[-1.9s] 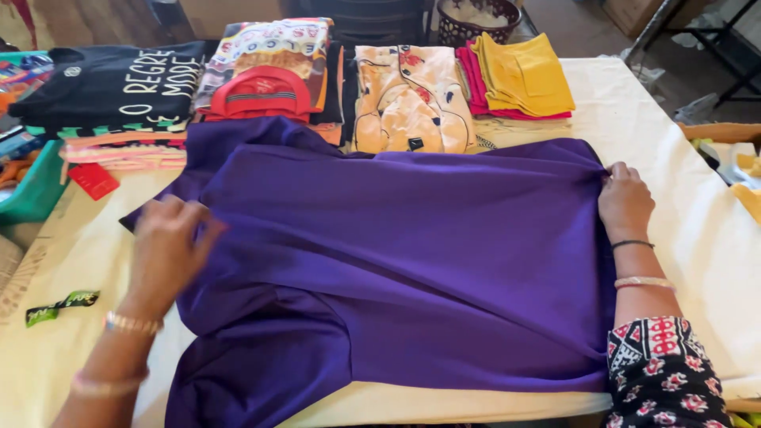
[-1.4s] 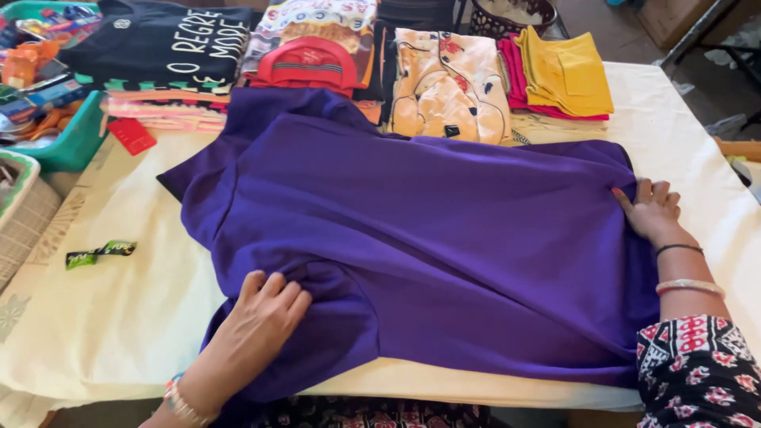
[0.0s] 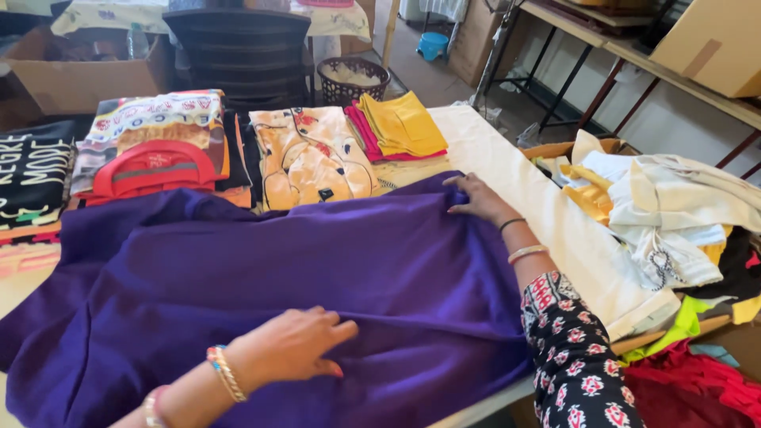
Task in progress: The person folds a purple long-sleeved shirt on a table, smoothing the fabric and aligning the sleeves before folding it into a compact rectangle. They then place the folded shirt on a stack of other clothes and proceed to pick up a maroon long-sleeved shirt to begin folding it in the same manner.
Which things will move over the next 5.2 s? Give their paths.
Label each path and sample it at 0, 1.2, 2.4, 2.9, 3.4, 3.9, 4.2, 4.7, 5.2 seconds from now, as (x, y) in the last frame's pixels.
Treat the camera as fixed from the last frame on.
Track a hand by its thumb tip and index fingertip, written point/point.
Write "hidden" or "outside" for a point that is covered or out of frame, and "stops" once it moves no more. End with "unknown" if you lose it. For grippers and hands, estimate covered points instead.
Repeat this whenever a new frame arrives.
purple long-sleeved shirt: (291, 297) (316, 274) (323, 275) (313, 289) (305, 281) (316, 285) (313, 284) (314, 279) (313, 289)
left hand: (336, 378)/(341, 335) (199, 174)/(206, 161) (270, 284)/(280, 244) (269, 287)/(273, 247) (265, 289)/(268, 250) (259, 286)/(258, 249) (148, 272)/(115, 268) (128, 253)/(121, 241) (168, 224)/(157, 196)
right hand: (452, 204)/(452, 184) (463, 168)/(474, 161) (555, 282)/(571, 278) (497, 285)/(497, 258) (472, 218)/(481, 197) (456, 186)/(471, 170) (457, 178)/(481, 152) (466, 160)/(471, 154) (462, 172)/(443, 149)

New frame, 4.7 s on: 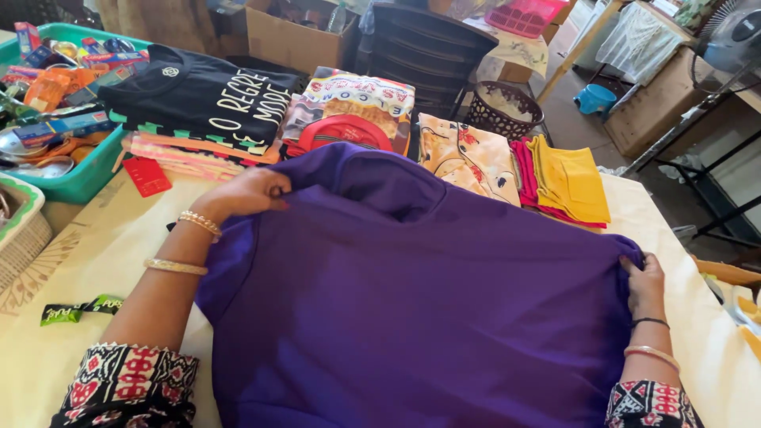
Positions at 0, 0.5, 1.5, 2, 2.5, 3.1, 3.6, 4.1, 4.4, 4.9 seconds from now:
purple long-sleeved shirt: (416, 303) (418, 316) (450, 367) (417, 362) (408, 343) (425, 349) (427, 349) (425, 352) (437, 357) (443, 366)
left hand: (290, 212)/(287, 198) (334, 204)/(335, 176) (284, 301)/(272, 288) (296, 262)/(321, 231) (289, 192)/(300, 189) (332, 244)/(341, 202) (304, 243)/(289, 255) (303, 315)/(319, 274) (293, 325)/(309, 296) (262, 375)/(277, 374)
right hand: (618, 254)/(627, 250) (614, 268)/(604, 235) (640, 309)/(648, 306) (605, 293)/(620, 288) (615, 284)/(625, 287) (604, 296)/(627, 295) (628, 299)/(640, 291) (499, 327)/(495, 300) (504, 330)/(502, 311) (536, 337)/(537, 330)

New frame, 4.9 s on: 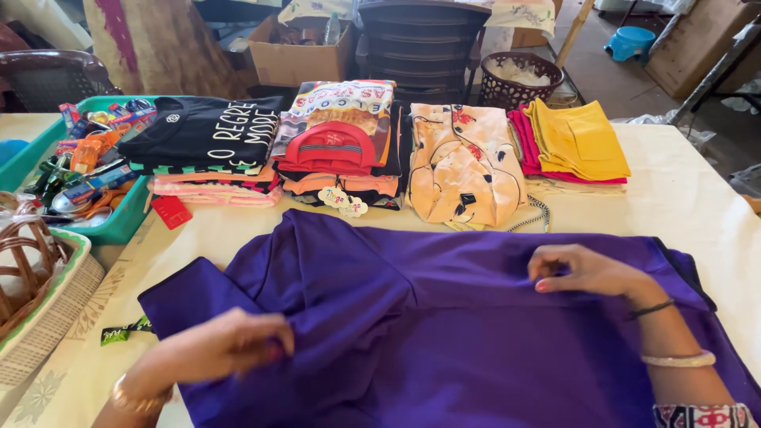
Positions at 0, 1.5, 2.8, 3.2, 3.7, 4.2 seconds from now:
purple long-sleeved shirt: (440, 327) (426, 313) (430, 315) (420, 332) stops
left hand: (270, 351)/(283, 349) (299, 302)/(303, 282) (256, 272)/(256, 270) (266, 233)/(270, 207) (267, 223)/(281, 212) (294, 247)/(286, 224)
right hand: (538, 290)/(541, 283) (655, 281)/(666, 263) (695, 315)/(682, 290) (626, 253)/(641, 244) (647, 249)/(662, 257) (648, 255)/(659, 256)

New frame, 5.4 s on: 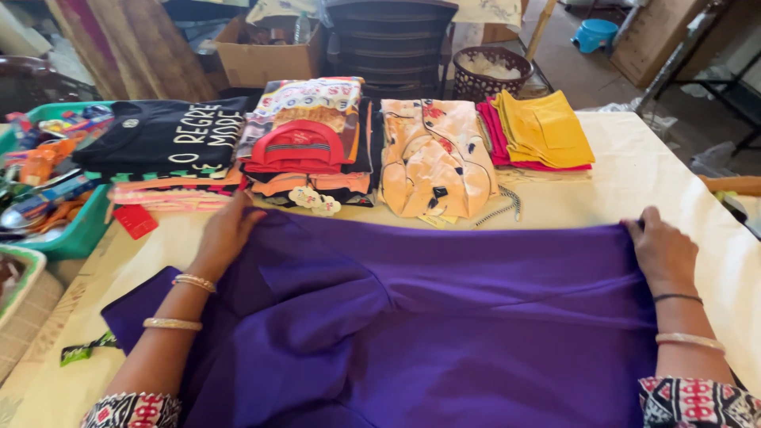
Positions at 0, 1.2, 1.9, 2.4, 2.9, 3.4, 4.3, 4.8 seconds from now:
purple long-sleeved shirt: (416, 323) (426, 303) (420, 321) (427, 321) (448, 326) (435, 315) (412, 299) (437, 306)
left hand: (261, 215)/(247, 208) (221, 346)/(208, 328) (223, 398)/(220, 364) (367, 246)/(378, 229) (302, 288)/(320, 251) (300, 278)/(304, 264) (286, 235)/(289, 243) (286, 249)/(295, 243)
right hand: (623, 220)/(646, 228) (641, 216)/(656, 210) (506, 225)/(500, 214) (453, 237)/(430, 257) (512, 248)/(499, 242) (555, 245)/(547, 242) (403, 329)/(378, 301) (400, 355)/(385, 336)

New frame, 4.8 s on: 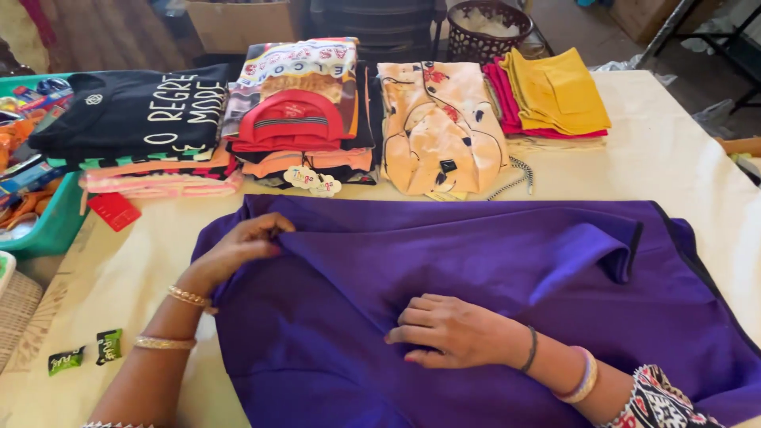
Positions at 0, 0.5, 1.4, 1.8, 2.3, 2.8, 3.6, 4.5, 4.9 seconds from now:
purple long-sleeved shirt: (446, 303) (450, 305) (413, 284) (413, 280) (421, 297) (447, 302) (424, 300) (390, 275) (409, 262)
left hand: (277, 244)/(287, 237) (261, 252)/(275, 253) (323, 276)/(310, 227) (318, 274)/(296, 226) (374, 316)/(391, 262) (329, 263)/(314, 248) (339, 253)/(346, 226) (299, 274)/(304, 218) (267, 335)/(264, 289)
right hand: (409, 361)/(392, 341) (420, 353)/(402, 332) (609, 257)/(589, 215) (651, 255)/(645, 236) (628, 210)/(643, 197) (635, 204)/(652, 200) (628, 196)/(638, 184) (659, 216)/(689, 206) outside

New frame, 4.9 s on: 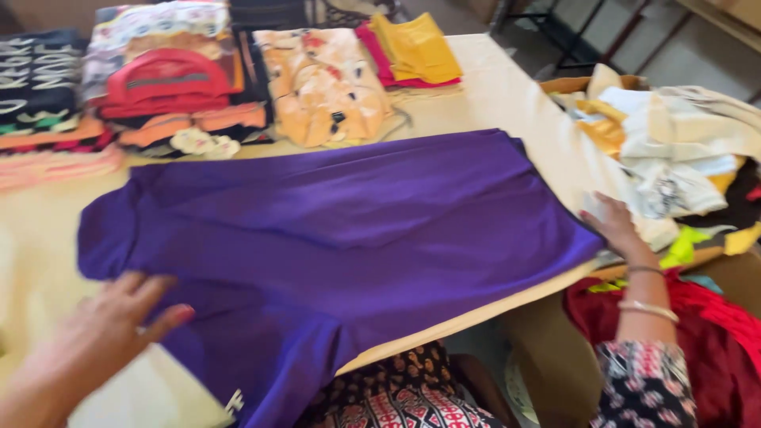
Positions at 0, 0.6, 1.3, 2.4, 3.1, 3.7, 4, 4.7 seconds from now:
purple long-sleeved shirt: (321, 238) (321, 243) (327, 212) (314, 209) (352, 215) (346, 210) (326, 205) (318, 199)
left hand: (182, 318)/(168, 277) (273, 400)/(280, 378) (208, 212)/(217, 202) (120, 366)/(129, 349) (189, 248)/(152, 259) (167, 276)/(161, 268) (157, 295)/(118, 289) (155, 279)/(117, 281)
right hand: (579, 213)/(595, 190) (571, 262)/(566, 228) (516, 152)/(520, 146) (510, 182)/(515, 158) (511, 176)/(516, 159) (424, 188)/(415, 159) (303, 144)/(295, 106) (288, 101)/(291, 77)

